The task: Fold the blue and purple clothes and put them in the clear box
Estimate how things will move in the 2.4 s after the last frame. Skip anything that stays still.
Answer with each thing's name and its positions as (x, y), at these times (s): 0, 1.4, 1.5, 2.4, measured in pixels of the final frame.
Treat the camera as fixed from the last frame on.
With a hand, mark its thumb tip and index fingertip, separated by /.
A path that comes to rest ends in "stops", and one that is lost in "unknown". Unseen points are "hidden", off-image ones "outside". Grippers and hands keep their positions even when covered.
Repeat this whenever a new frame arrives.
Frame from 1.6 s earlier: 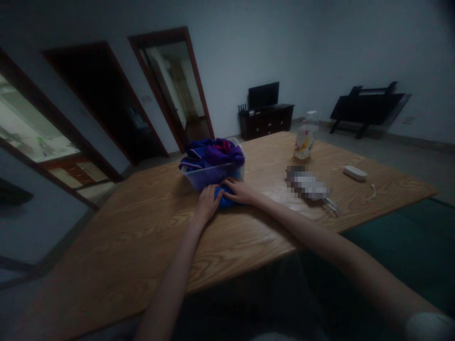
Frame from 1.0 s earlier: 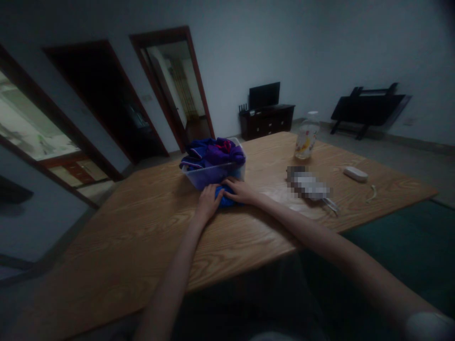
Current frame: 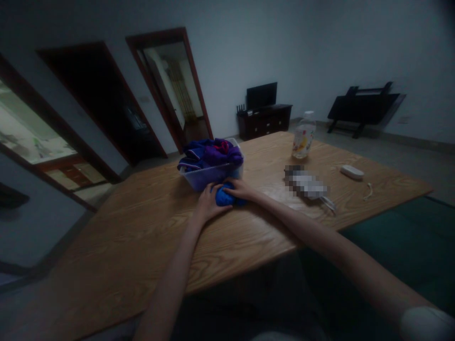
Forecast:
left hand: (230, 205)/(224, 186) (228, 200)/(221, 182) (226, 198)/(221, 183) (222, 193)/(219, 183)

